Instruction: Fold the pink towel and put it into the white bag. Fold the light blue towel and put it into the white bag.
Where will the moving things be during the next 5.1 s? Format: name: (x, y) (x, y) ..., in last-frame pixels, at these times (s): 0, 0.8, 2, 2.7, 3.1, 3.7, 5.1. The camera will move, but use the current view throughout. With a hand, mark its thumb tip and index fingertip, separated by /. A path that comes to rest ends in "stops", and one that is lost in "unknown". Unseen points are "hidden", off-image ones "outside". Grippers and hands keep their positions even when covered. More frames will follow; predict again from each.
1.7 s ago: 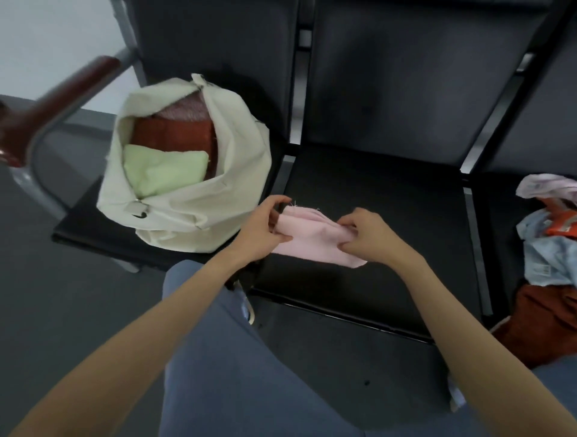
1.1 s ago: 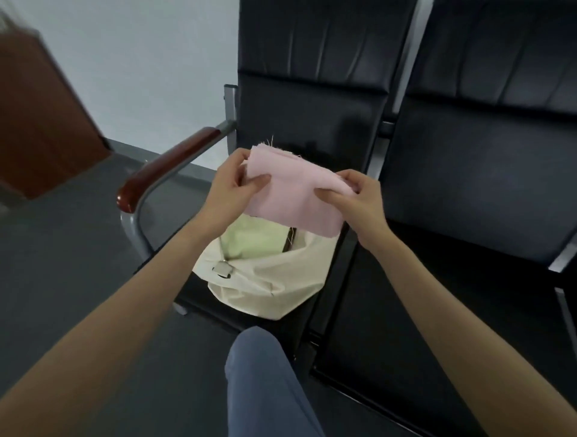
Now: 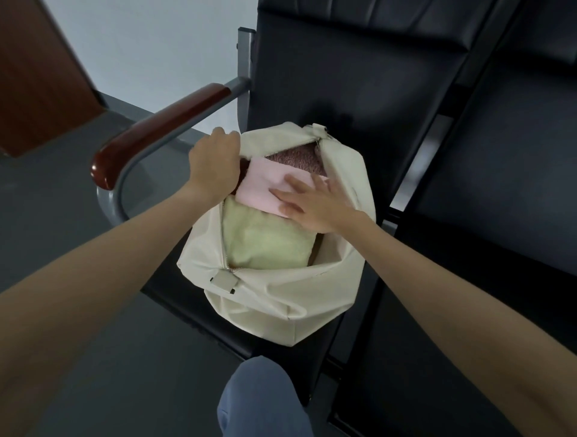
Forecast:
pink towel: (272, 185) (293, 188) stops
light blue towel: outside outside outside outside outside (471, 360) (470, 381)
left hand: (228, 152)/(228, 151) (275, 168)/(268, 159) outside outside outside (425, 316)/(416, 293) (522, 336)/(482, 318)
right hand: (281, 205)/(271, 189) (343, 223)/(334, 193) outside outside outside outside outside

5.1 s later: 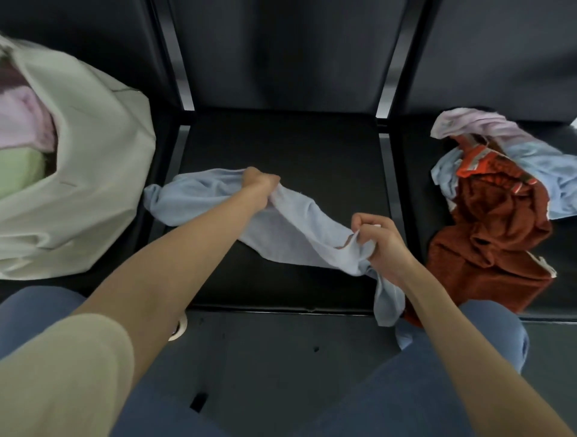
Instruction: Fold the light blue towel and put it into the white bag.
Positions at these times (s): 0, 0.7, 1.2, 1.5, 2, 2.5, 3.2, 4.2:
light blue towel: (284, 227) (283, 219) (275, 243) (275, 240) (297, 241) (293, 245) (319, 249) (311, 261)
left hand: (276, 173)/(258, 174) (303, 238)/(294, 251) (267, 191)/(256, 205) (281, 161)/(267, 156) (332, 195)/(332, 192) (345, 219)/(350, 216) (310, 225)/(323, 223) (264, 298)/(248, 302)
right hand: (356, 242)/(364, 238) (366, 215)/(365, 219) (349, 225)/(347, 227) (354, 221)/(348, 226) (355, 222)/(355, 219) (355, 224)/(356, 218) (377, 215)/(375, 207) (402, 238)/(400, 233)

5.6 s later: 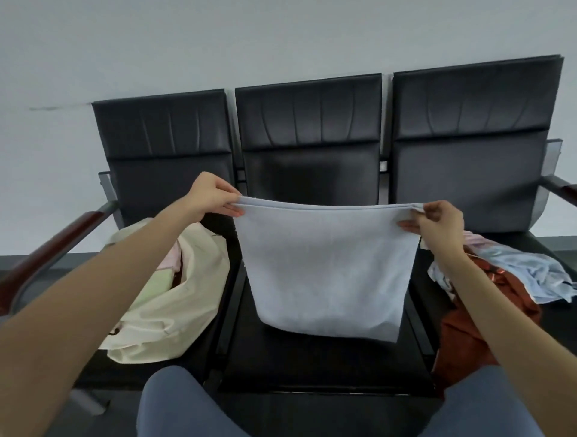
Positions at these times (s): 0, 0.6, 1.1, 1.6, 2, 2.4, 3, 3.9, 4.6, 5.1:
light blue towel: (326, 268) (317, 243) (314, 300) (314, 296) (314, 298) (324, 306) (310, 311) (306, 315) (307, 329) (306, 317)
left hand: (238, 200)/(239, 200) (234, 236)/(240, 235) (244, 349)/(245, 346) (363, 346)/(364, 340) (365, 336)/(359, 338) (371, 353)/(361, 350) (302, 359)/(300, 361) (269, 352)/(258, 351) (275, 369)/(268, 356) (280, 318)/(281, 320)
right hand: (416, 214)/(420, 209) (386, 244)/(393, 238) (372, 341)/(377, 337) (377, 348)/(378, 342) (371, 271)/(377, 273) (383, 273)/(391, 273) (317, 249)/(319, 246) (339, 334)/(346, 328) (345, 367)/(349, 360) (332, 319)/(331, 319)

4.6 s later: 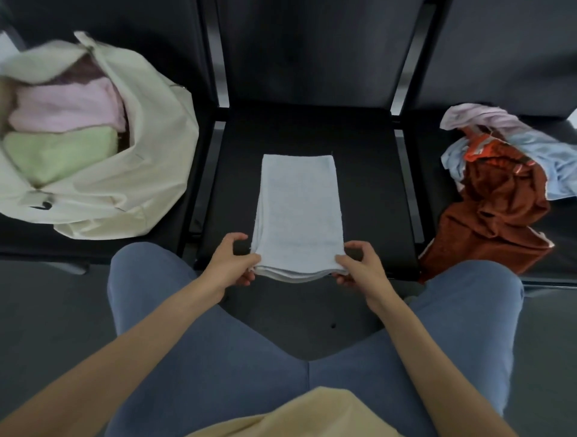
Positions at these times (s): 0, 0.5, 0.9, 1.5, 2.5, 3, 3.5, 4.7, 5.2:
light blue towel: (298, 216) (298, 205) (298, 205) (298, 212) (301, 220) (265, 205) (153, 150) (92, 118) (92, 115)
left hand: (258, 256)/(251, 242) (265, 202)/(266, 203) (273, 230)/(273, 212) (269, 245)/(272, 242) (274, 206)/(255, 203) (233, 184)/(219, 178) (58, 118)/(17, 107) outside outside
right hand: (337, 257)/(342, 250) (329, 207)/(327, 206) (322, 229)/(326, 208) (341, 244)/(339, 242) (324, 195)/(339, 199) (277, 191)/(296, 173) (151, 140)/(156, 140) (34, 124)/(19, 114) (32, 124)/(25, 119)

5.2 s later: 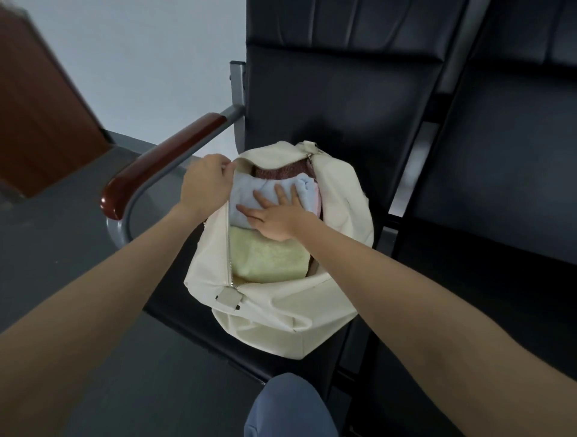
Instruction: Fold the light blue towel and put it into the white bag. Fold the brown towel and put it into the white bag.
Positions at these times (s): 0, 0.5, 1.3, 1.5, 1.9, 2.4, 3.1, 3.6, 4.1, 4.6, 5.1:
light blue towel: (269, 196) (255, 194) stops
brown towel with orange border: outside outside outside outside outside outside outside outside (556, 415) (549, 432) outside
left hand: (232, 160)/(227, 179) (350, 188)/(337, 171) outside outside outside outside outside (569, 221)/(570, 216) (516, 336)/(513, 318) (505, 371)/(514, 370) (534, 338)/(545, 354)
right hand: (248, 215)/(240, 206) (458, 234)/(452, 191) outside outside outside outside outside outside outside outside outside

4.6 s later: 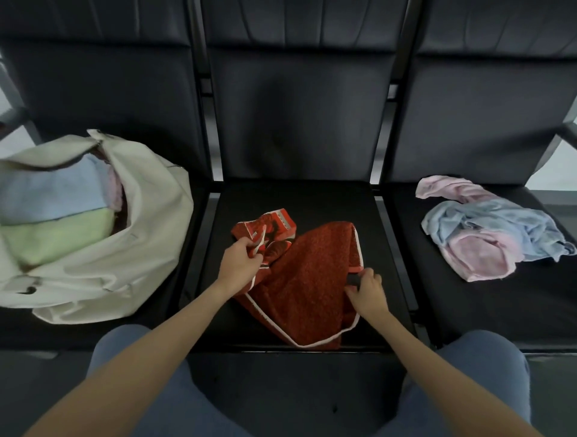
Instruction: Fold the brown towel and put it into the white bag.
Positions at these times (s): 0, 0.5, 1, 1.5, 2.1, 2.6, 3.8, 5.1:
brown towel with orange border: (302, 279) (297, 281) (287, 275) (283, 276) (286, 279) (317, 226) (321, 138) (300, 270)
left hand: (260, 252)/(263, 249) (255, 223)/(264, 230) (288, 223)/(296, 219) (287, 240)/(295, 230) (256, 317)/(239, 314) (194, 202)/(191, 199) (203, 90)/(221, 90) (239, 230)/(243, 230)
right hand: (350, 288)/(358, 280) (338, 261)/(333, 259) (318, 238)/(312, 229) (309, 230)/(305, 224) (326, 231)/(324, 225) (394, 175)/(390, 171) (430, 111)/(426, 114) (311, 263)/(312, 250)

